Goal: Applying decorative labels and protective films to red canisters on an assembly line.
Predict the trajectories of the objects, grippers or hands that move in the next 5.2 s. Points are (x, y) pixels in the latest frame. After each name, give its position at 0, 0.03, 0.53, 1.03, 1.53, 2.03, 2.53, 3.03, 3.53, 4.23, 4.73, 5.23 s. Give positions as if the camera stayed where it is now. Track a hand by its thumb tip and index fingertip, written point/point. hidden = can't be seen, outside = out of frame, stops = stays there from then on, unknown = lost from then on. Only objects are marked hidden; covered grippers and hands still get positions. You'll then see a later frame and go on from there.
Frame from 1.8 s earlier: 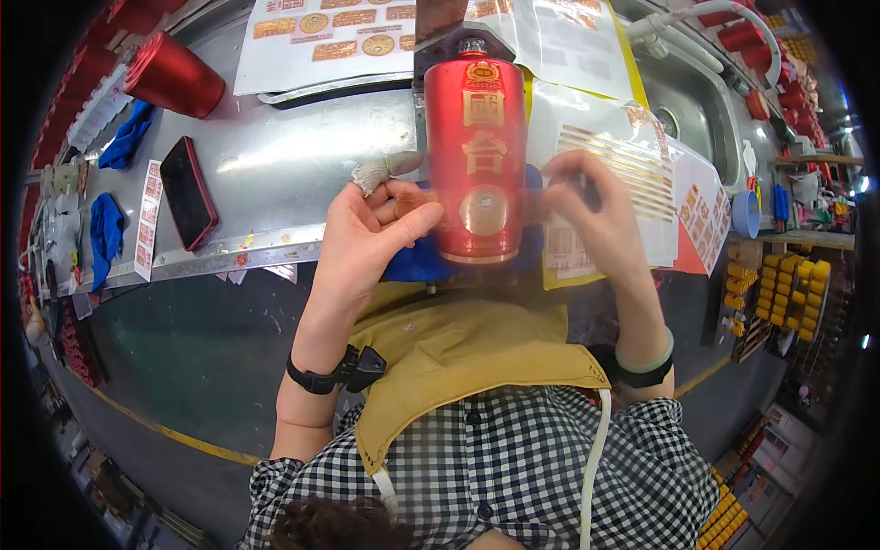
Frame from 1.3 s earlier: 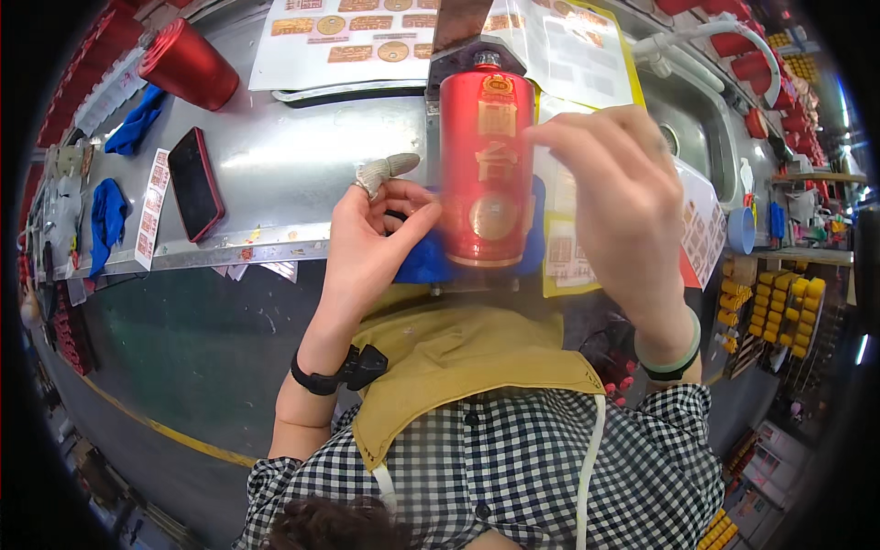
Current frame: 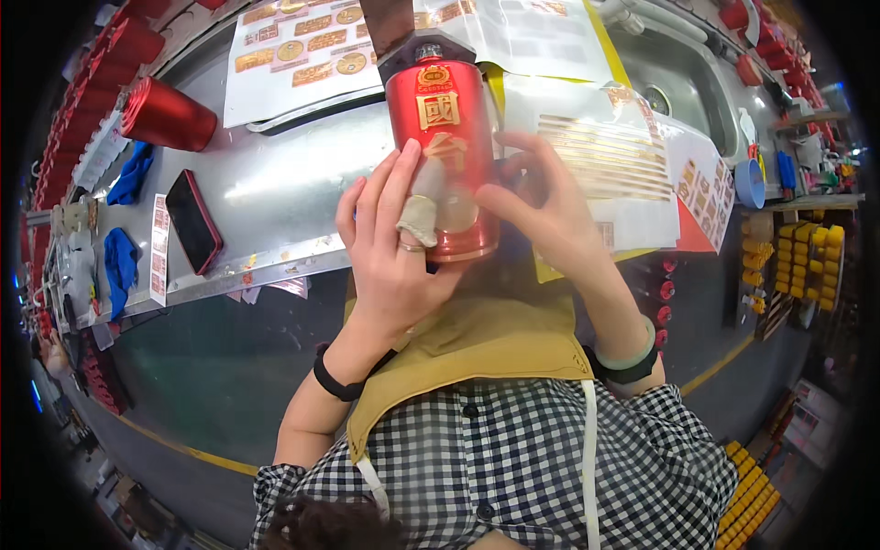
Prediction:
black scraper card: (523, 179) (523, 179) (545, 166) (574, 150) (546, 225) (525, 220) (542, 207) (544, 207) stops
gold decal label strip: (455, 212) (455, 211) (453, 212) (454, 211) (458, 212) (461, 212) (467, 211) stops
left hand: (472, 238)/(433, 162) (470, 239)/(431, 162) (480, 250)/(398, 150) (466, 259)/(391, 159) (427, 209)/(390, 130) (427, 211)/(388, 128) (433, 212)/(391, 121) (434, 213)/(390, 120) unknown
right hand: (482, 192)/(500, 145) (481, 192)/(500, 145) (495, 210)/(474, 180) (533, 154)/(530, 120) (537, 208)/(535, 183) (521, 199)/(518, 185) (507, 201)/(533, 180) stops

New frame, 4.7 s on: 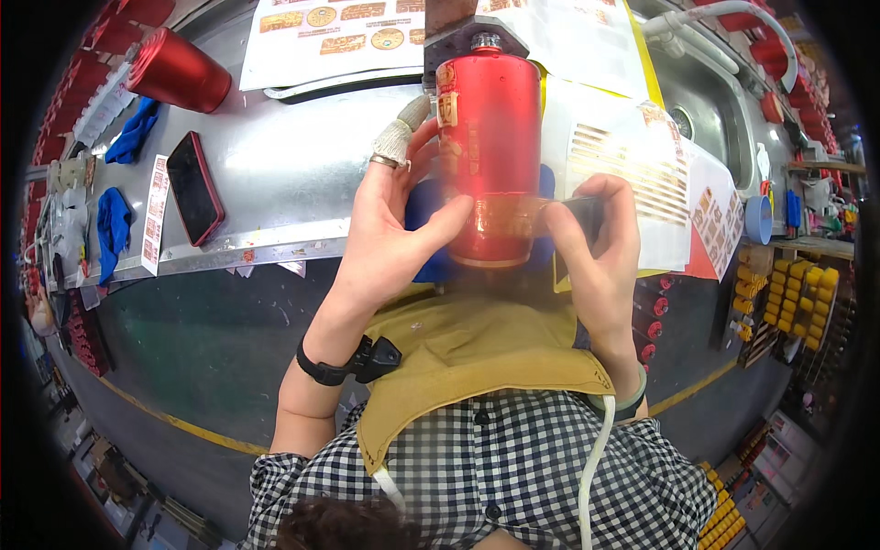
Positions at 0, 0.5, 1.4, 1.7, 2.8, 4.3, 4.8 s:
black scraper card: (583, 219) (583, 218) (577, 216) (575, 216) (571, 213) (526, 227) (565, 220)
gold decal label strip: (507, 214) (506, 215) (504, 214) (503, 213) (491, 213) (466, 214) (478, 215)
left hand: (471, 202)/(424, 106) (469, 202)/(423, 106) (471, 203)/(420, 105) (469, 203)/(419, 106) (475, 213)/(421, 111) (461, 215)/(422, 115) (486, 284)/(436, 141)
right hand: (548, 209)/(575, 191) (548, 207)/(575, 191) (547, 205)/(574, 188) (545, 205)/(571, 188) (535, 203)/(572, 185) (533, 223)/(542, 193) (563, 208)/(571, 187)

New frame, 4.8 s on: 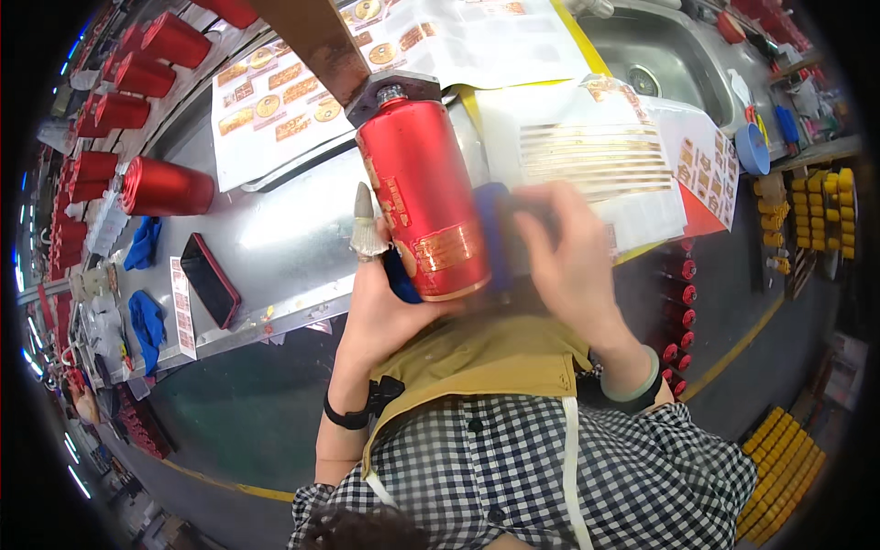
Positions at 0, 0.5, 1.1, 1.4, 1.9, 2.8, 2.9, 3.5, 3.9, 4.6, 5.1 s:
black scraper card: (520, 231) (502, 239) (546, 212) (558, 205) (465, 208) (497, 189) (497, 188) (503, 190) (493, 231) (504, 209) (516, 216)
left hand: (470, 308)/(386, 194) (454, 280)/(437, 237) (463, 278)/(366, 192) (472, 293)/(377, 193) (430, 272)/(361, 197) (421, 267)/(371, 194) (421, 266)/(371, 195) (424, 270)/(375, 196) (435, 273)/(367, 194) (432, 269)/(380, 204) (415, 261)/(366, 204)
right hand: (515, 220)/(516, 197) (505, 223)/(510, 206) (554, 179)/(538, 167) (511, 203)/(517, 189) (490, 200)/(467, 182) (462, 229)/(470, 174) (463, 231)/(470, 173) (457, 240)/(476, 168) (499, 235)/(490, 198) (511, 200)/(496, 174) (472, 230)/(484, 209)

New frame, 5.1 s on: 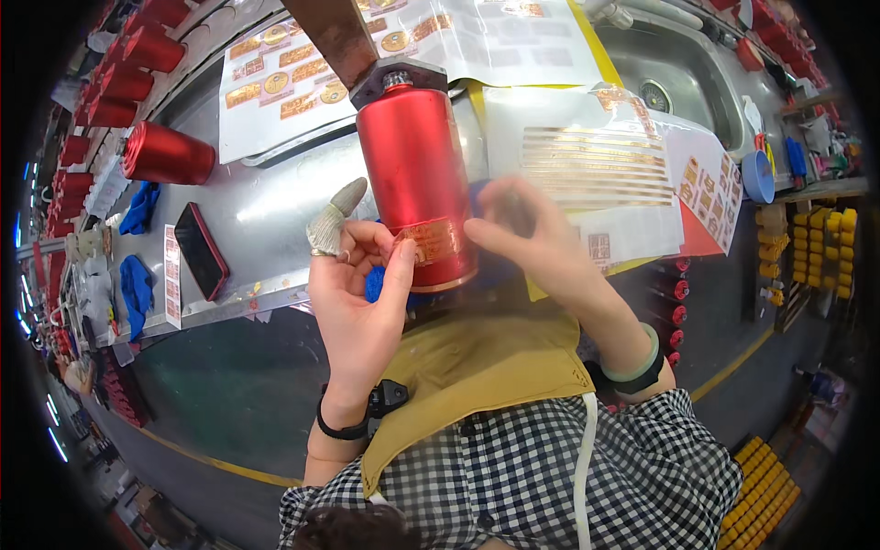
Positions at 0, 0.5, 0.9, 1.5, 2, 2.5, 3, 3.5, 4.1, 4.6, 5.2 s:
gold decal label strip: (430, 242) (423, 245) (448, 235) (426, 242) stops
left hand: (404, 249)/(361, 187) (392, 246)/(359, 183) (449, 253)/(397, 172) (394, 247)/(351, 190) (391, 243)/(356, 187) (391, 241)/(357, 189) (401, 253)/(367, 191) (395, 243)/(362, 190) (390, 244)/(357, 191) (394, 245)/(356, 195) (395, 249)/(358, 192)
right hand: (465, 224)/(480, 205) (462, 232)/(472, 209) (462, 233)/(471, 210) (462, 234)/(471, 214) (462, 230)/(473, 214) (462, 226)/(473, 212) (460, 226)/(471, 210) (460, 226)/(470, 209) (463, 236)/(468, 211) (460, 236)/(468, 212) (464, 243)/(470, 211)

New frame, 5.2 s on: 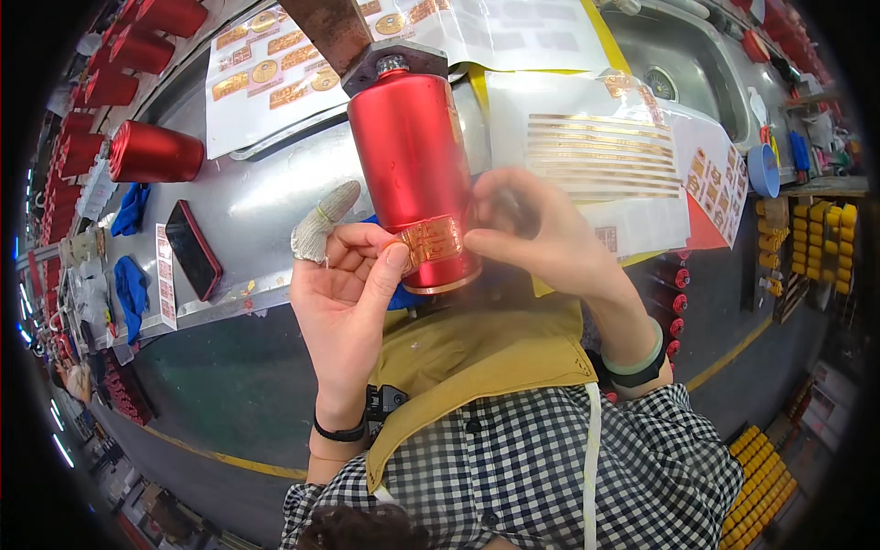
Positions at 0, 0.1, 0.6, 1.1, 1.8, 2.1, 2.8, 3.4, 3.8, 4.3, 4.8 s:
red canister bottle with gold characters: (413, 180) (412, 180) (412, 179) (416, 179) (422, 179) (429, 177) (438, 173) (434, 176) stops
gold decal label strip: (432, 241) (432, 240) (427, 241) (430, 240) (432, 241) (440, 238) (453, 233) (447, 241) stops
left hand: (394, 249)/(352, 188) (395, 251)/(354, 187) (388, 244)/(349, 186) (394, 240)/(350, 187) (393, 240)/(347, 184) (381, 233)/(377, 172) (444, 229)/(388, 166) (403, 242)/(358, 155) (429, 260)/(356, 167) (414, 246)/(379, 188) (415, 242)/(376, 180)
right hand: (466, 239)/(472, 204) (465, 240)/(472, 203) (455, 231)/(469, 201) (451, 229)/(477, 197) (453, 233)/(479, 196) (466, 229)/(491, 193) (470, 226)/(495, 191) (468, 227)/(495, 193) (463, 232)/(492, 194) (445, 241)/(485, 192) (445, 239)/(484, 193)

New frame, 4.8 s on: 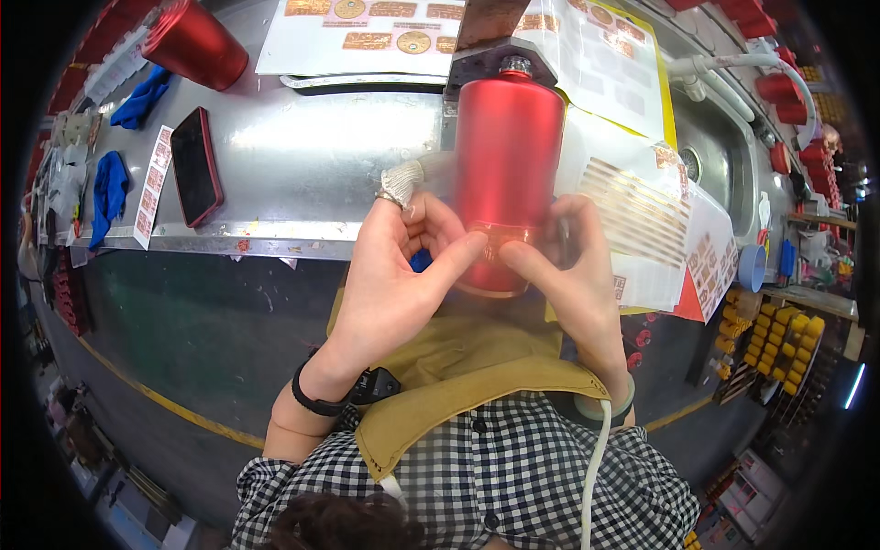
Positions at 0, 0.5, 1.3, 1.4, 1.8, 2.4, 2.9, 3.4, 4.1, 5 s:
red canister bottle with gold characters: (506, 181) (506, 183) (505, 182) (505, 182) (504, 180) (501, 182) (496, 174) (492, 170) (495, 177) (500, 182)
black scraper card: (561, 239) (561, 241) (560, 241) (559, 241) (560, 239) (548, 263) (531, 223) (525, 217) (637, 180) (582, 223)
gold decal label strip: (498, 242) (497, 243) (497, 244) (496, 244) (496, 242) (504, 244) (484, 238) (465, 232) (481, 231) (487, 234)
left hand: (474, 239)/(449, 164) (474, 240)/(446, 184) (475, 225)/(456, 150) (475, 225)/(456, 148) (483, 221)/(457, 142) (492, 274)/(454, 156) (504, 276)/(455, 178) (478, 279)/(439, 174) (467, 287)/(449, 164) (492, 256)/(454, 133)
right hand: (502, 245)/(541, 213) (501, 246)/(540, 215) (503, 243)/(543, 213) (504, 243)/(543, 214) (502, 243)/(543, 213) (558, 250)/(576, 229) (550, 222)/(571, 195) (529, 260)/(521, 252) (653, 179)/(672, 142) (604, 212)/(599, 180)

